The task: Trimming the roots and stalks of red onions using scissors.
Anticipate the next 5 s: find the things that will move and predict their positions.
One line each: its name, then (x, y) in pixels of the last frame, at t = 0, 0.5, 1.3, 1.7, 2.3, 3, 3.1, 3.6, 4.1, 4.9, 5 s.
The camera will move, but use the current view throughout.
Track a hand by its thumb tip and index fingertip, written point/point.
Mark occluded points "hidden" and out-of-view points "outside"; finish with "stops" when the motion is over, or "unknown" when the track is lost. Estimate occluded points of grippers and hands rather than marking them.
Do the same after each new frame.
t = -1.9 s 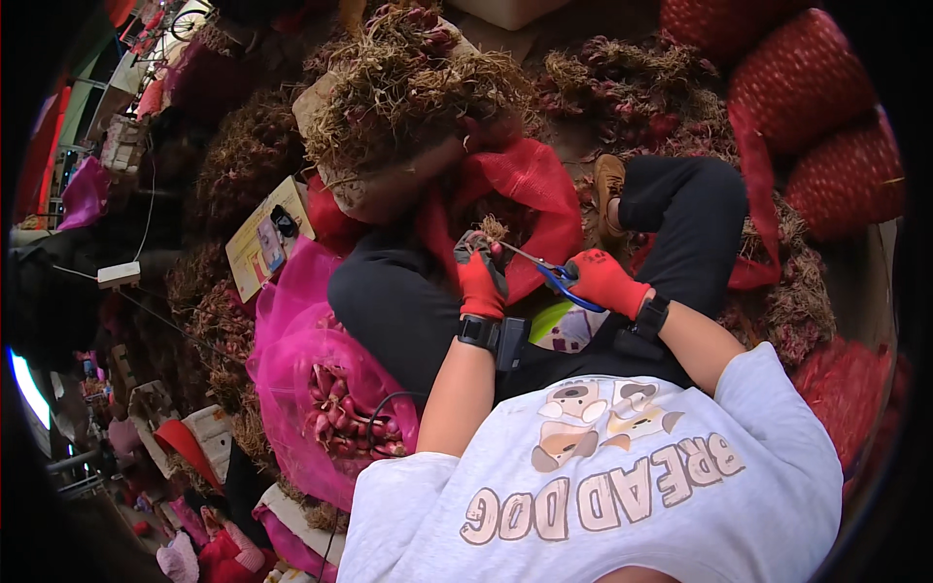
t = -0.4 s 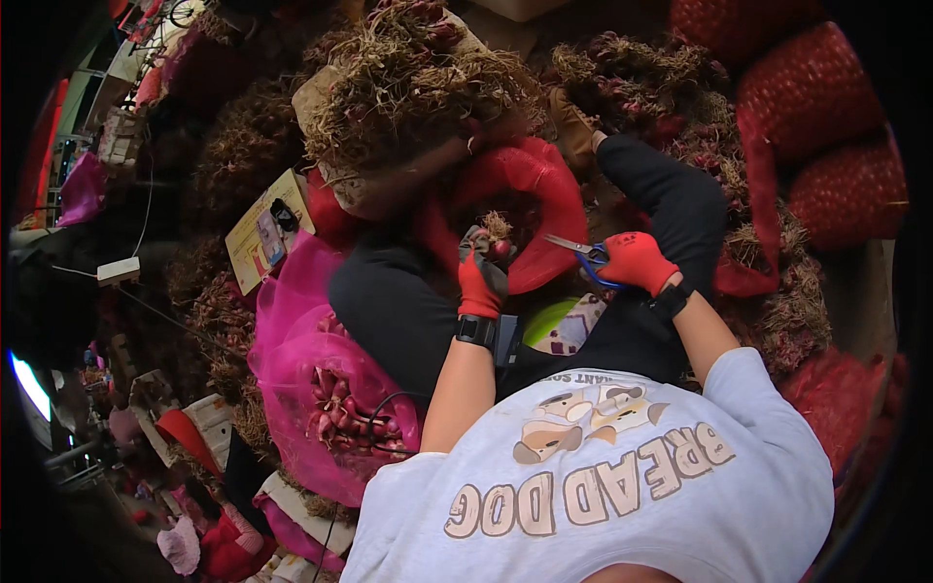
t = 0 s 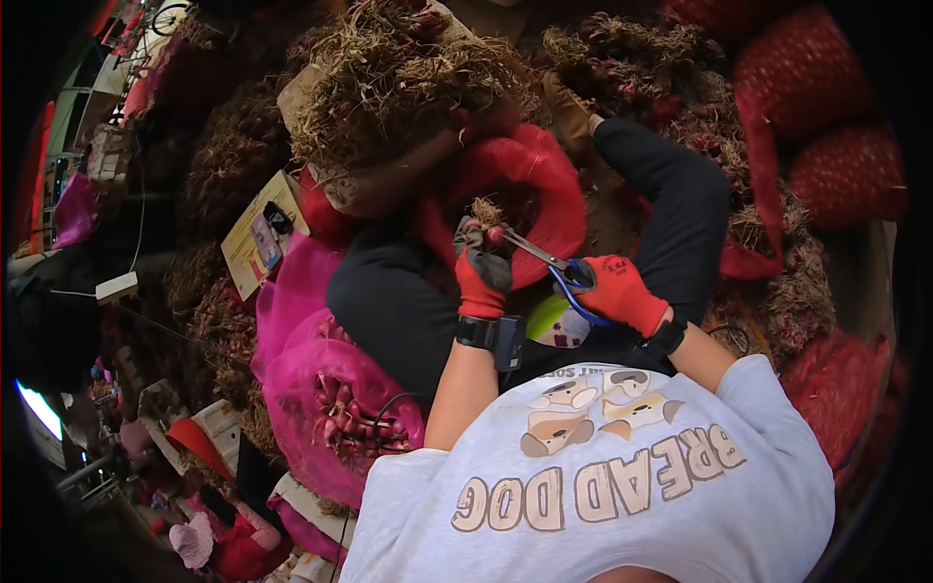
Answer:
blue-handled scissors: (558, 267) (552, 257) (556, 251) (563, 266) (564, 265) (562, 262) (563, 264) (557, 259) (560, 259) (556, 192) (544, 203)
red onion cluster: (490, 224) (512, 227) (499, 236) (490, 232) (499, 232) (502, 240) (502, 242) (499, 239) (500, 242) (509, 232) (500, 236)
left hand: (471, 227)/(470, 221) (504, 235)/(500, 224) (479, 229)/(486, 220) (464, 227)/(468, 213) (475, 229)/(481, 212) (505, 239)/(504, 225) (495, 234)/(507, 227) (481, 225)/(491, 222) (486, 229)/(500, 224) (486, 213)/(505, 225) (472, 216)/(488, 235)
right hand: (561, 287)/(570, 280) (552, 280)/(571, 260) (554, 271)/(568, 270) (558, 288)/(574, 275) (562, 289)/(579, 270) (563, 283)/(580, 269) (565, 284)/(583, 269) (554, 283)/(570, 273) (561, 281)/(572, 276) (544, 222)/(540, 226) (541, 229)/(544, 222)

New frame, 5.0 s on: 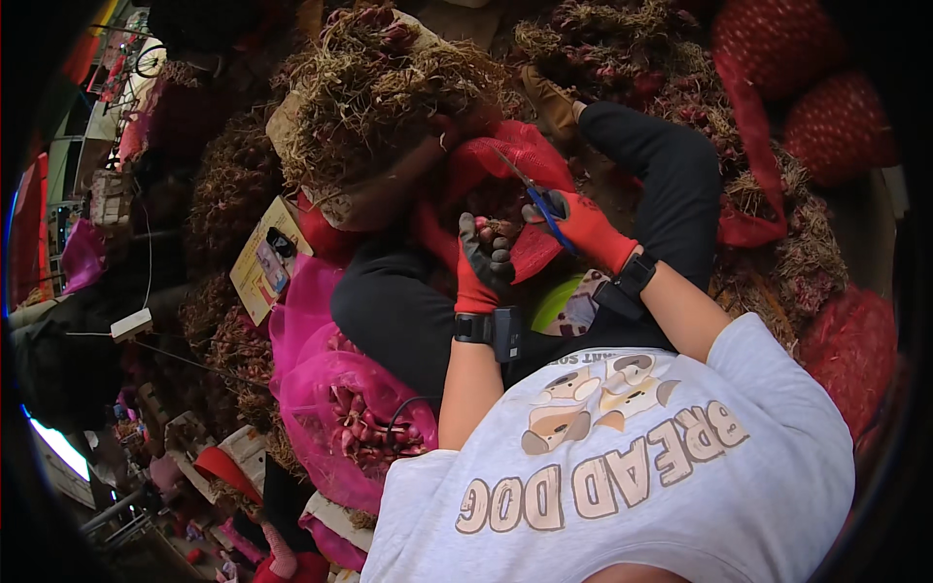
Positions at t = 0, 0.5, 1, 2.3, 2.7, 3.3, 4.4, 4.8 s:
blue-handled scissors: (534, 194) (513, 201) (555, 221) (565, 235) (569, 242) (566, 236) (545, 178) (529, 193)
red onion cluster: (494, 232) (507, 229) (489, 225) (496, 238) (498, 235) (495, 226) (522, 217) (526, 244)
left hand: (465, 215)/(482, 232) (494, 215)/(510, 226) (464, 214)/(485, 219) (469, 224)/(487, 228) (473, 219)/(495, 225) (472, 212)/(488, 220) (516, 223)/(517, 217) (473, 220)/(472, 219)
right hand: (534, 220)/(536, 212) (515, 229)/(515, 223) (551, 238)/(563, 232) (579, 253)/(589, 234) (581, 262)/(590, 245) (569, 257)/(584, 241) (540, 216)/(534, 203) (538, 239)/(529, 226)

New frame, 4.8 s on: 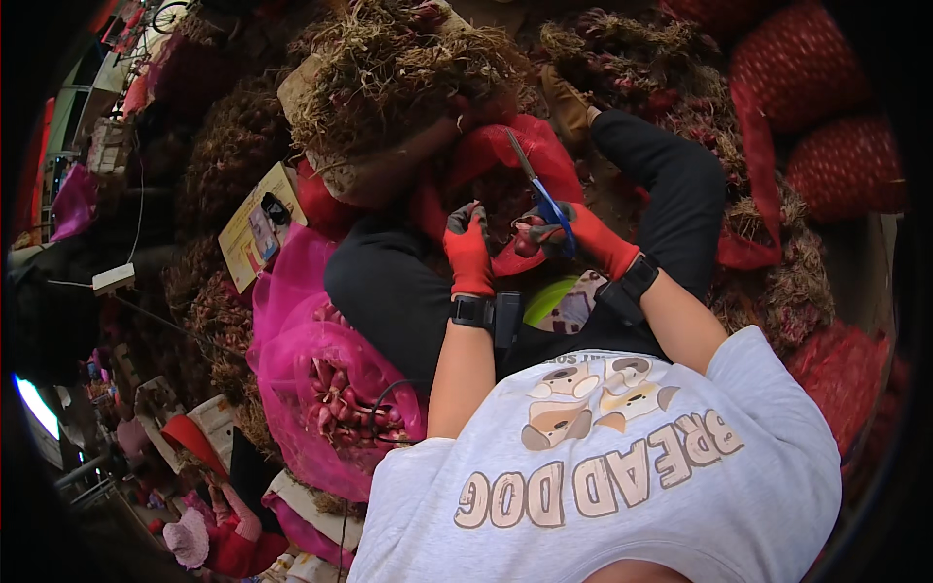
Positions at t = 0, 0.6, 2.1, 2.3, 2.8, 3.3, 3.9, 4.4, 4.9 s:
blue-handled scissors: (536, 185) (546, 218) (533, 174) (534, 171) (522, 201) (549, 171) (545, 175) (584, 219) (586, 224)
red onion cluster: (528, 236) (495, 201) (530, 215) (527, 221) (526, 231) (522, 208) (531, 215) (500, 200) (507, 203)
left hand: (476, 207)/(475, 206) (488, 207)/(489, 192) (531, 222)/(525, 202) (525, 216)/(522, 202) (523, 220)/(525, 207) (513, 210)/(505, 186) (523, 215)/(520, 193) (492, 199)/(484, 173) (498, 200)/(493, 175)
right hand: (541, 232)/(533, 218) (563, 246)/(566, 241) (548, 211)/(546, 182) (548, 215)/(545, 188) (549, 227)/(533, 203) (553, 192)/(547, 188) (547, 204)/(539, 208) (596, 241)/(602, 221) (604, 253)/(604, 231)

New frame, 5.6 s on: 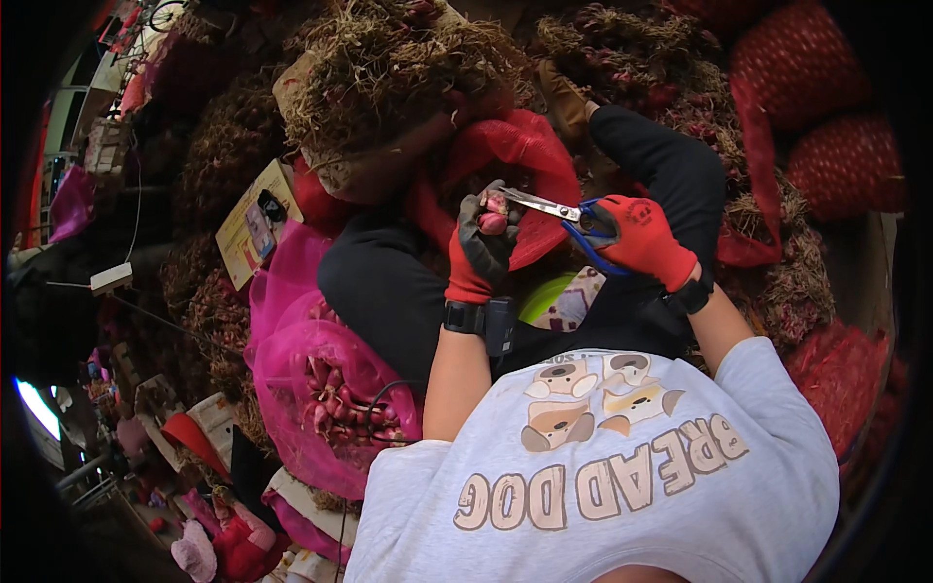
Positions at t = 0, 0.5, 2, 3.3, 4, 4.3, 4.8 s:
blue-handled scissors: (573, 216) (584, 222) (556, 169) (607, 208) (608, 231) (597, 244) (551, 165)
red onion cluster: (494, 214) (503, 220) (520, 209) (526, 226) (528, 254) (529, 251) (527, 209)
left hand: (470, 196)/(499, 185) (479, 196)/(509, 190) (518, 231)/(508, 184) (521, 215)/(521, 186) (528, 230)/(559, 227) (530, 232)/(547, 221) (541, 223)/(525, 176)
right hand: (586, 240)/(592, 217) (609, 244)/(607, 215) (560, 207)/(549, 192) (643, 219)/(638, 192) (644, 238)/(637, 210) (626, 261)/(619, 237) (559, 206)/(539, 195)

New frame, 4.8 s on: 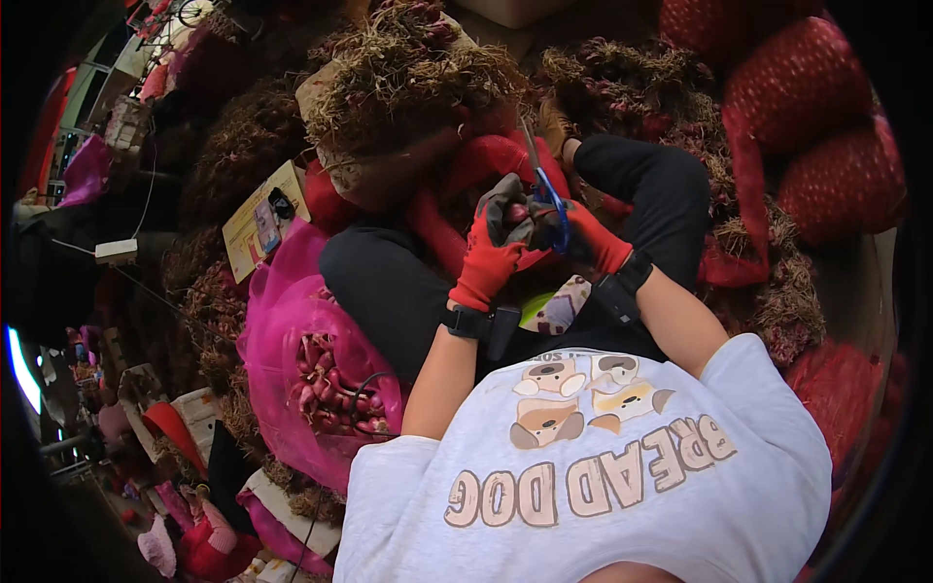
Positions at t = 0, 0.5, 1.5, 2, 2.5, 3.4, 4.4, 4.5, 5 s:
blue-handled scissors: (541, 176) (523, 176) (550, 156) (570, 157) (570, 178) (573, 133) (497, 172) (494, 176) (520, 158)
red onion cluster: (518, 214) (371, 315) hidden hidden hidden hidden hidden hidden hidden
red onion cluster with dry roots: hidden hidden hidden hidden hidden hidden (504, 223) (504, 224) (500, 204)
left hand: (529, 227)/(516, 183) (395, 323)/(376, 297) (406, 363)/(392, 357) (463, 227)/(464, 220) (453, 176)/(437, 173) (421, 172)/(417, 171) (501, 218)/(511, 213) (489, 214)/(499, 208) (504, 222)/(507, 212)
right hand: (546, 213)/(529, 204) (525, 201)/(514, 197) (564, 166)/(572, 154) (586, 158)/(595, 145) (596, 187)/(596, 172) (580, 140)/(592, 134) (511, 202)/(508, 193) (507, 206)/(502, 204) (515, 188)/(508, 191)

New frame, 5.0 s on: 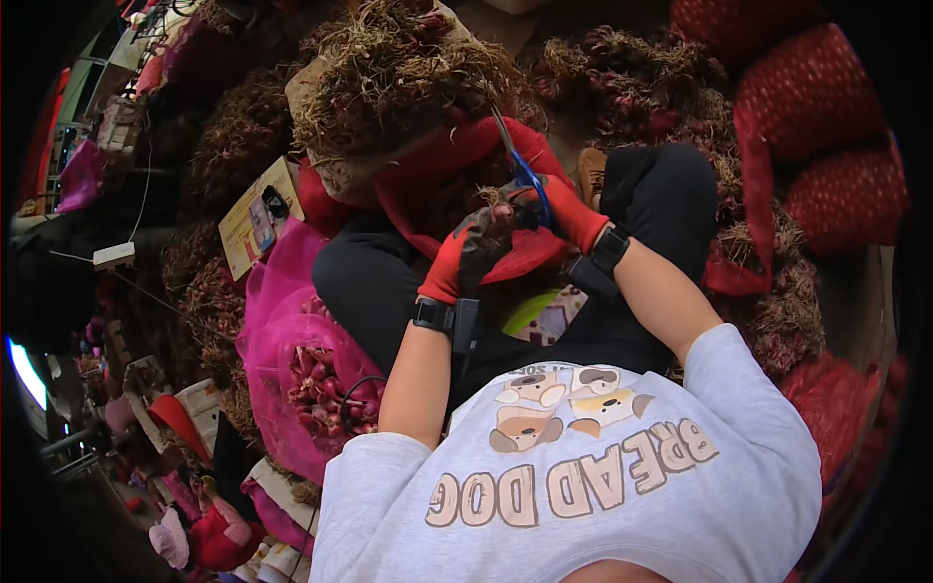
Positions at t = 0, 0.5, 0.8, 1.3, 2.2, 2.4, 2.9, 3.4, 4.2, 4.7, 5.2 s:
blue-handled scissors: (520, 162) (505, 164) (507, 154) (548, 224) (548, 223) (547, 224) (552, 223) (552, 229) (536, 221) (539, 217) (544, 221)
red onion cluster with dry roots: (497, 210) (499, 215) (492, 201) (468, 188) (487, 195) (492, 198) (475, 199) (487, 206) (478, 208) (463, 200) (474, 208)
left hand: (501, 230)/(505, 218) (490, 217)/(500, 202) (460, 210)/(479, 194) (442, 208)/(450, 197) (480, 211)/(481, 196) (486, 212)/(482, 197) (457, 206)/(458, 190) (472, 211)/(477, 195) (478, 217)/(470, 193) (462, 210)/(451, 183) (469, 215)/(472, 197)
right hand: (514, 194)/(506, 196) (504, 204)/(502, 193) (514, 186)/(507, 187) (562, 250)/(568, 232) (559, 254)/(575, 228) (557, 253)/(570, 230) (550, 251)/(575, 236) (552, 262)/(575, 240) (546, 245)/(567, 229) (550, 245)/(559, 219) (558, 249)/(572, 220)

